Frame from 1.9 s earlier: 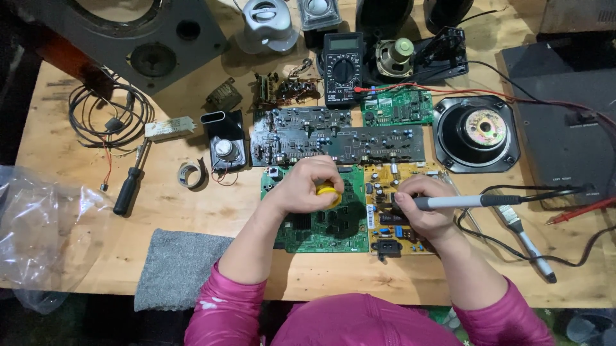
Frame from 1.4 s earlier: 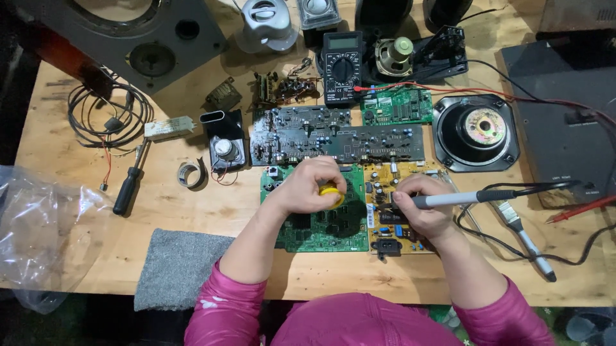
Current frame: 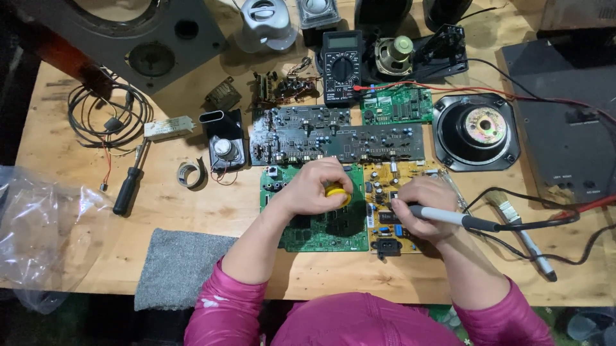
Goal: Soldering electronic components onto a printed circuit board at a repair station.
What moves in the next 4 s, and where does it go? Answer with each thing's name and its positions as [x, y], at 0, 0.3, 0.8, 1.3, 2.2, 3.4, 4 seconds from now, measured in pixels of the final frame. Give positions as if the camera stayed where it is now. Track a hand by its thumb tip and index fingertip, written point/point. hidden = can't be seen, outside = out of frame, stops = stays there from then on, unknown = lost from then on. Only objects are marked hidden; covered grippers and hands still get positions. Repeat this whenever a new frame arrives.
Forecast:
grey soldering iron: [438, 215] [463, 203] [524, 176] [501, 178] [480, 179] [488, 177] [491, 178]
yellow solder wire spool: [337, 195] [334, 195] [356, 168] [366, 189] [370, 190] stops
left hand: [346, 195]/[348, 193] [343, 192]/[346, 192] [359, 163]/[368, 160] [376, 187]/[379, 183] [379, 189]/[382, 185] stops
right hand: [392, 197]/[397, 208] [412, 190]/[412, 200] [475, 148]/[470, 162] [454, 154]/[453, 165] [433, 157]/[433, 168] [439, 155]/[438, 164] [440, 156]/[439, 165]

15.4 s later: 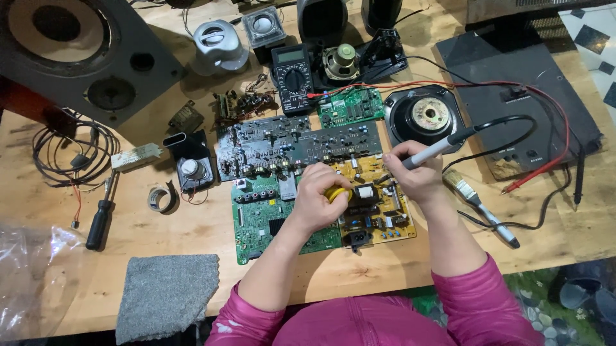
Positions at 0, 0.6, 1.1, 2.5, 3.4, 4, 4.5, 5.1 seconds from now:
grey soldering iron: [427, 153] [426, 153] [423, 153] [417, 155] [417, 153] [415, 153] [414, 153] [421, 152]
yellow solder wire spool: [337, 195] [362, 231] [366, 234] [368, 233] [378, 239] [375, 239] [376, 238] [365, 231]
left hand: [345, 193]/[349, 189] [363, 223]/[371, 219] [364, 225]/[370, 224] [363, 224]/[369, 225] [372, 229]/[376, 234] [370, 228]/[374, 234] [370, 228]/[373, 232] [368, 224]/[371, 222]

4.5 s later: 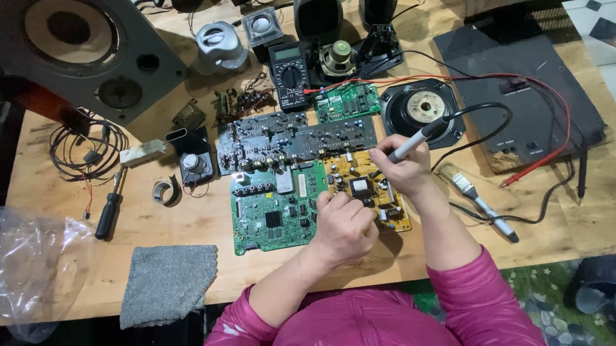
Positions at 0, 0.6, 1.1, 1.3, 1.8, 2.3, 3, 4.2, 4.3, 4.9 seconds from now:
yellow solder wire spool: [367, 228] [357, 221] [356, 221] [356, 221] [359, 220] [359, 220] [355, 221] stops

